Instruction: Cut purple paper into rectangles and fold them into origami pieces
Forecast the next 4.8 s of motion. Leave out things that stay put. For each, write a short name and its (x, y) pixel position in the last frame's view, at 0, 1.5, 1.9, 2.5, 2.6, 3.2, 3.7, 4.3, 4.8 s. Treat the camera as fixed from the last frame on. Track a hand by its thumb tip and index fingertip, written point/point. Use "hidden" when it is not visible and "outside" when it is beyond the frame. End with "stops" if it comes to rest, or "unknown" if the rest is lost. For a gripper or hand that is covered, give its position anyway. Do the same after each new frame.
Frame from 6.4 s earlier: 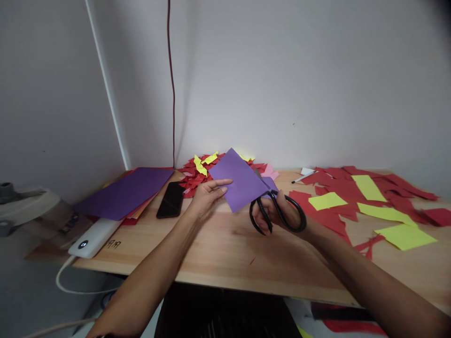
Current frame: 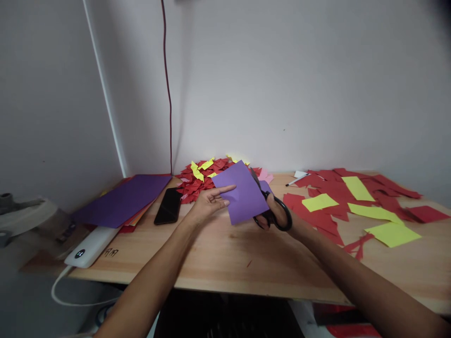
black-handled scissors: hidden (268, 202) (267, 201) (267, 202) (267, 203) (267, 201) (267, 201) (267, 200) (284, 188)
small purple paper rectangle: (241, 192) (240, 198) (240, 197) (240, 200) (242, 201) (243, 203) (243, 205) (243, 205) (244, 208)
left hand: (232, 202)/(234, 187) (231, 204)/(232, 183) (232, 205)/(232, 183) (232, 205)/(234, 184) (233, 208)/(236, 187) (235, 209)/(238, 187) (236, 211)/(239, 189) (237, 212)/(240, 190) (236, 215)/(240, 194)

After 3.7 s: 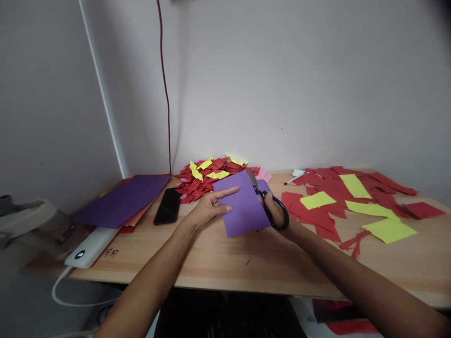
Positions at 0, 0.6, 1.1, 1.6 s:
black-handled scissors: (265, 200) (265, 199) (281, 187) (306, 176)
small purple paper rectangle: (242, 204) (242, 204) (242, 207) (254, 197)
left hand: (235, 210)/(237, 188) (235, 211)/(239, 189) (234, 214)/(238, 193) (243, 198)/(248, 185)
right hand: (268, 191)/(251, 217) (266, 191)/(255, 215) (290, 176)/(270, 197) (331, 165)/(293, 183)

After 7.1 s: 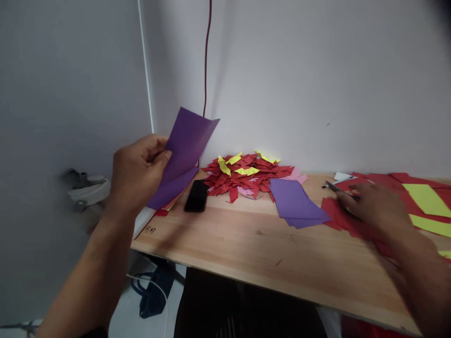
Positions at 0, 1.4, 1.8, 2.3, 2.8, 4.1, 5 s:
large purple paper sheet: (180, 155) (261, 219) (266, 218) (265, 203) (264, 215) (294, 245) (282, 209)
left hand: (171, 153)/(175, 144) (230, 195)/(228, 197) (232, 201)/(228, 201) (229, 201)/(227, 200) (227, 199)/(227, 196) (255, 192)/(264, 193) (254, 198)/(246, 195)

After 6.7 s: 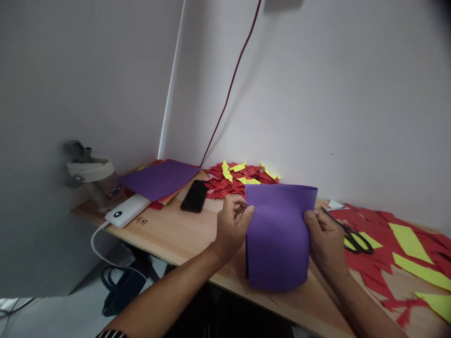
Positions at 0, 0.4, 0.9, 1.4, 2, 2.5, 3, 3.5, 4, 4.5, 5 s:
large purple paper sheet: (279, 236) (279, 236) (274, 227) (271, 224) (264, 214) (262, 214) (260, 214) (256, 209) (239, 265) (239, 262) (241, 259)
left hand: (251, 207)/(245, 205) (253, 209)/(256, 208) (253, 209)/(257, 205) (251, 207)/(254, 201) (248, 207)/(251, 197) (246, 208)/(248, 198) (242, 208)/(244, 199) (238, 207)/(240, 197) (224, 248)/(225, 234) (220, 247)/(225, 234) (220, 247)/(224, 233)
right hand: (305, 211)/(307, 227) (304, 210)/(304, 225) (302, 209)/(303, 227) (291, 211)/(295, 230) (282, 213)/(287, 232) (279, 216)/(282, 232) (282, 212)/(293, 236) (277, 219)/(289, 239) (252, 260)/(244, 237) (239, 242)/(237, 222) (248, 230)/(250, 215)

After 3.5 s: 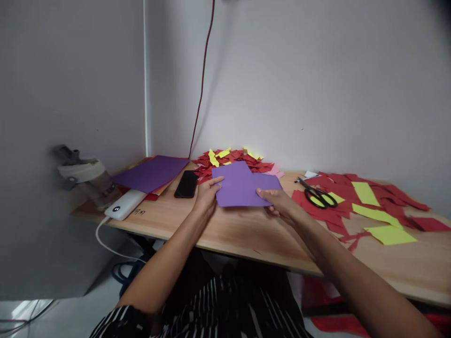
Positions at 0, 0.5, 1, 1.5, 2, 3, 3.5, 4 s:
large purple paper sheet: (238, 185) (229, 232) (230, 231) (231, 229) (230, 229) (234, 231) (237, 234) (236, 234)
left hand: (224, 186)/(225, 178) (214, 221)/(216, 211) (212, 221)/(216, 211) (212, 221)/(215, 210) (212, 223)/(218, 211) (212, 212)/(221, 207) (216, 213)/(222, 208) (205, 204)/(209, 195)
right hand: (254, 189)/(266, 204) (237, 225)/(231, 210) (228, 216)/(226, 200) (235, 205)/(237, 193) (245, 188)/(248, 200) (251, 186)/(257, 203) (248, 190)/(258, 204) (242, 193)/(253, 205)

